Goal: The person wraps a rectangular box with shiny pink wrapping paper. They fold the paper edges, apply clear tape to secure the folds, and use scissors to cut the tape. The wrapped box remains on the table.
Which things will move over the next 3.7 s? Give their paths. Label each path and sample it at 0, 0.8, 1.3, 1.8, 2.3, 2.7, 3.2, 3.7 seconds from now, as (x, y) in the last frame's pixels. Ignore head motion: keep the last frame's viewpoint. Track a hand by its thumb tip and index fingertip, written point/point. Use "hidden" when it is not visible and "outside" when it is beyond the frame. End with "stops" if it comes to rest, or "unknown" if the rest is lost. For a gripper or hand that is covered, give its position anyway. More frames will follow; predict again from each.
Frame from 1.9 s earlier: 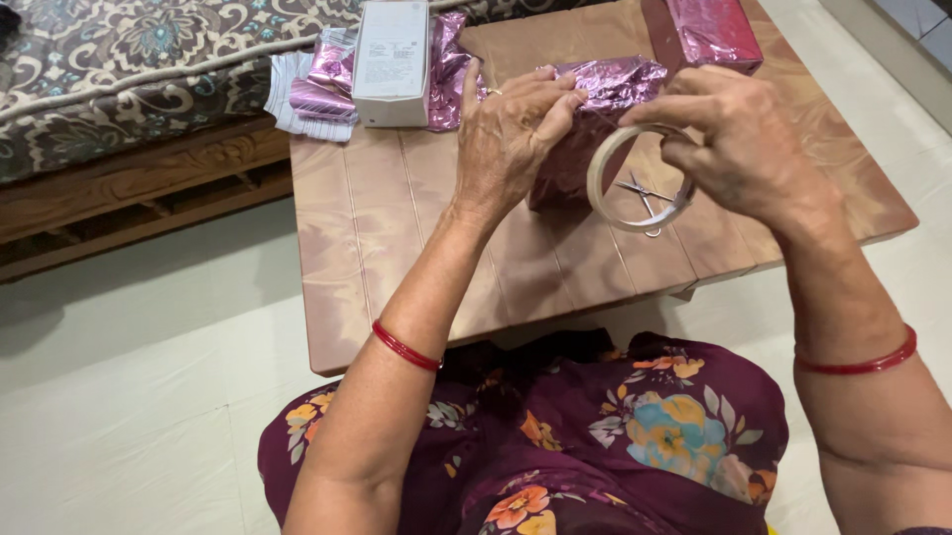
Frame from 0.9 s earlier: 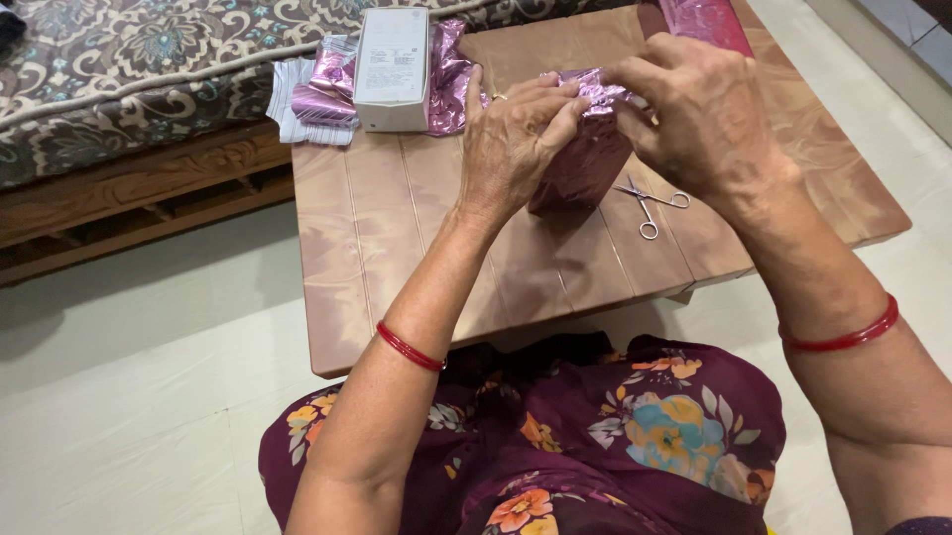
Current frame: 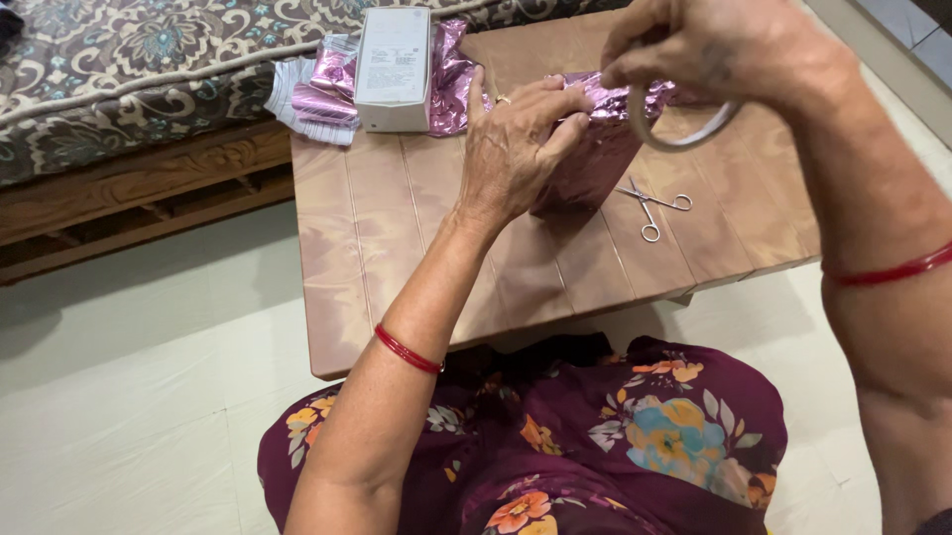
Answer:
roll of clear tape: (686, 98) (659, 77) (643, 88) (638, 96) (635, 96) (633, 100) (655, 91) (672, 40)
left hand: (585, 119)/(586, 103) (541, 131)/(532, 22) (542, 143)/(533, 15) (542, 158)/(563, 103) (544, 162)/(566, 104) (551, 158)/(573, 106) (560, 153)/(570, 106) (561, 158)/(572, 105)
right hand: (615, 77)/(617, 59) (579, 89)/(575, 94) (569, 106)/(580, 107) (576, 109)/(581, 106) (575, 104)/(575, 99) (584, 90)/(577, 96) (605, 97)/(585, 79) (608, 79)/(594, 50)

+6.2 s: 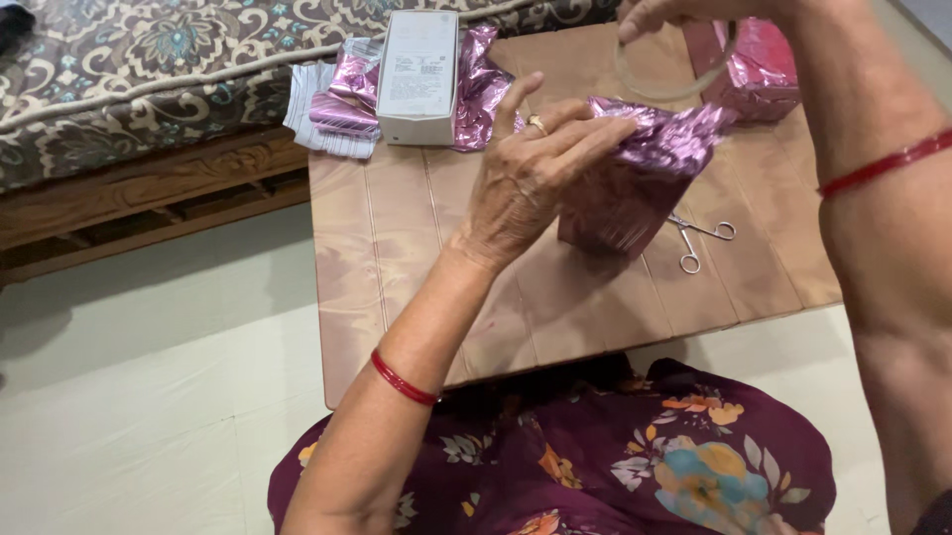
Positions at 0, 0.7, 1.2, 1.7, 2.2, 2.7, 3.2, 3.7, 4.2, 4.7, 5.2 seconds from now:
box partly wrapped in shiny pink foil: (632, 178) (652, 217) (643, 213) (640, 220) (653, 226) (626, 188) (630, 184) (635, 144) stops
roll of clear tape: (674, 52) (669, 163) hidden hidden hidden (647, 183) (646, 190) (660, 189) (659, 206) (648, 207) (650, 211)
small metal scissors: (692, 233) (692, 233) (692, 233) (692, 233) (692, 233) (692, 233) (692, 233) (692, 233) (692, 233) (692, 233) (669, 231)
left hand: (591, 149)/(632, 123) (600, 144)/(609, 93) (619, 146)/(571, 89) (616, 136)/(569, 81) (683, 232)/(600, 98) (595, 200)/(589, 44) (575, 196)/(609, 106) (658, 229)/(669, 186) (649, 185)/(637, 154) (640, 176)/(633, 161) (636, 179)/(639, 158)
right hand: (637, 36)/(641, 21) (667, 130)/(656, 127) (666, 110)/(652, 87) (636, 132)/(621, 105) (635, 127)/(633, 109) (680, 147)/(670, 104) (676, 173)/(683, 110) (668, 171)/(673, 140) (674, 177)/(674, 156) (713, 173)/(702, 162) (675, 233)/(686, 222)

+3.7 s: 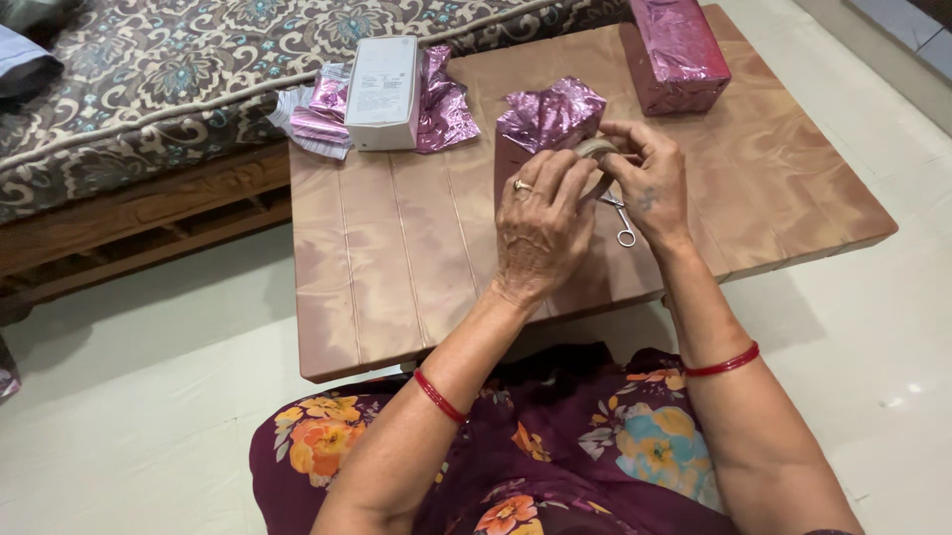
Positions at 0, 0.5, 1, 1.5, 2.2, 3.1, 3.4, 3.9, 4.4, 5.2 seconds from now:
roll of clear tape: (591, 166) (592, 181) (579, 182) (581, 185) (585, 187) (583, 184) (584, 183) (583, 185) (575, 185) (570, 183)
small metal scissors: (622, 214) (622, 214) (622, 214) (624, 214) hidden (682, 138) (700, 122) (702, 105) (664, 157) (633, 151)
left hand: (588, 200)/(587, 158) (578, 163)/(563, 136) (568, 155)/(561, 142) (566, 158)/(566, 140) (569, 158)/(569, 141) (567, 154)/(567, 141) (567, 156)/(567, 140) stops
right hand: (602, 153)/(603, 126) (604, 156)/(604, 139) (641, 152)/(633, 143) (629, 215)/(639, 205) (634, 201)/(642, 205) (671, 162)/(670, 145) (693, 164)/(674, 131) (705, 145)/(684, 126) (700, 188)/(673, 160) (675, 175)/(652, 161)

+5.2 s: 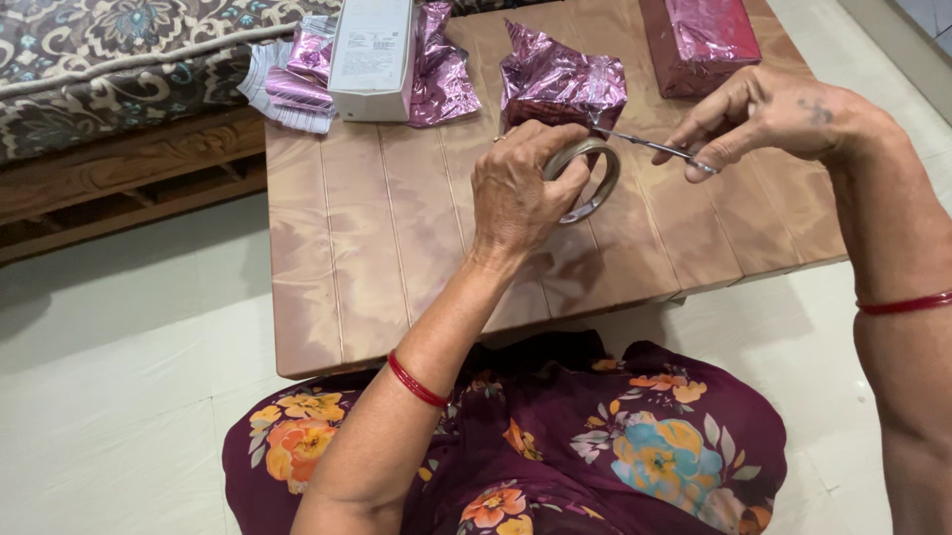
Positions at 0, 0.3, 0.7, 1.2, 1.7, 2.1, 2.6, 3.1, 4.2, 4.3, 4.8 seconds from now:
small metal scissors: (653, 146) (638, 141) (637, 140) (649, 146) (654, 148) (639, 143) (650, 154) (644, 148) (631, 147) (637, 149) (644, 153)
right hand: (695, 173)/(670, 156) (684, 162)/(657, 150) (682, 166)/(661, 152) (696, 174)/(671, 160) (695, 174)/(671, 159) (688, 163)/(661, 151) (695, 185)/(668, 169) (693, 175)/(662, 159) (675, 172)/(654, 159) (688, 173)/(660, 163) (689, 187)/(665, 171)

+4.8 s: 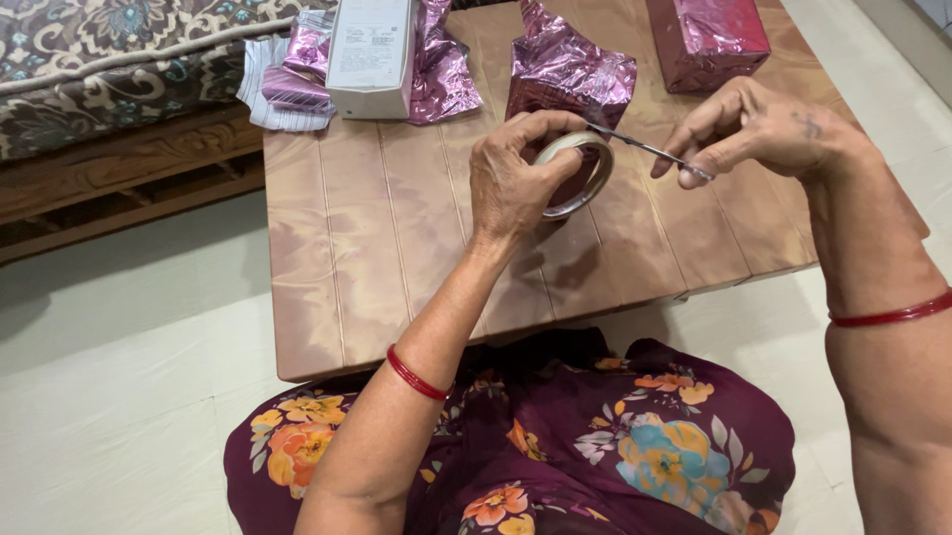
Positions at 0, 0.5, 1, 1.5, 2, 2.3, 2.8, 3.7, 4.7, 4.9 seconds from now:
roll of clear tape: (571, 175) (571, 176) (570, 175) (568, 176) (561, 187) (562, 183) (557, 183) (531, 209) (510, 212) (495, 216)
small metal scissors: (647, 149) (640, 148) (636, 145) (639, 155) (694, 123) (637, 178) (627, 197) stops
left hand: (569, 153)/(578, 123) (570, 152)/(577, 123) (569, 152)/(577, 123) (572, 156)/(582, 128) (568, 163)/(576, 138) (565, 166)/(572, 139) (567, 175)/(572, 146) (559, 203)/(558, 179) (526, 210)/(526, 184) (514, 216)/(510, 195)
right hand: (693, 183)/(668, 168) (683, 179)/(656, 162) (675, 179)/(654, 161) (678, 189)/(653, 174) (714, 170)/(702, 145) (669, 191)/(666, 178) (652, 163)/(650, 148) (573, 184)/(576, 178) (565, 188)/(562, 192) (565, 187)/(563, 190)

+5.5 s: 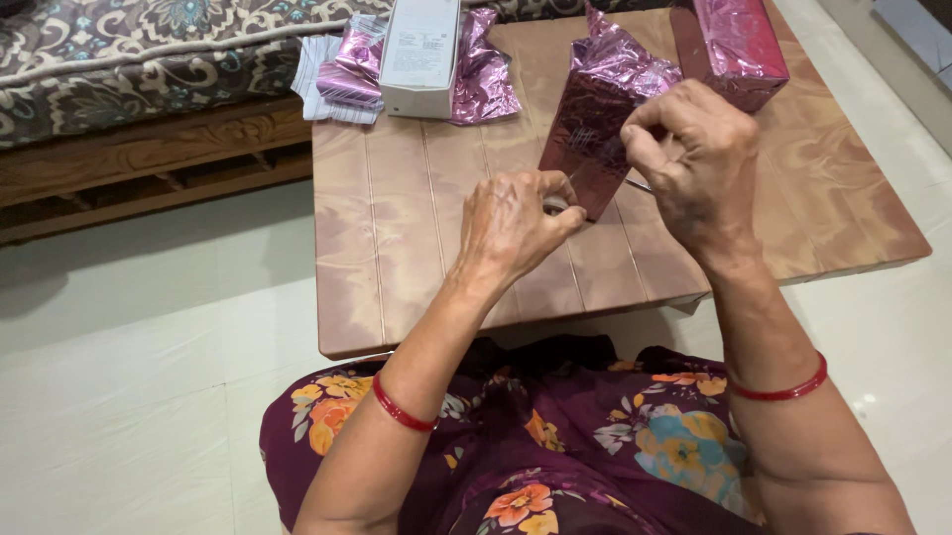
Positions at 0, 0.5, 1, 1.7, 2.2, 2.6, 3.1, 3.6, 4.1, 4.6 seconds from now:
box partly wrapped in shiny pink foil: (602, 116) (594, 120) (591, 131) (590, 132) (590, 137) stops
roll of clear tape: (552, 205) (597, 241) (584, 230) (591, 237) (596, 237) (595, 235) (595, 235) (596, 232) (596, 230) (598, 220)
left hand: (574, 213)/(568, 204) (574, 148)/(563, 143) (581, 81)/(572, 58) (566, 65)/(563, 46) (587, 90)/(582, 72) (589, 74)/(585, 62) (592, 68)/(586, 66) (587, 66)/(587, 64) (593, 71)/(579, 52) (589, 82)/(579, 91)
right hand: (629, 132)/(634, 134) (632, 146)/(637, 135) (632, 172)/(636, 164) (633, 178)/(636, 175) (633, 179)/(635, 174) (634, 178)/(636, 174) (635, 176)/(637, 173) (637, 178)/(638, 173) (638, 177)/(641, 173) (647, 174)/(648, 167)

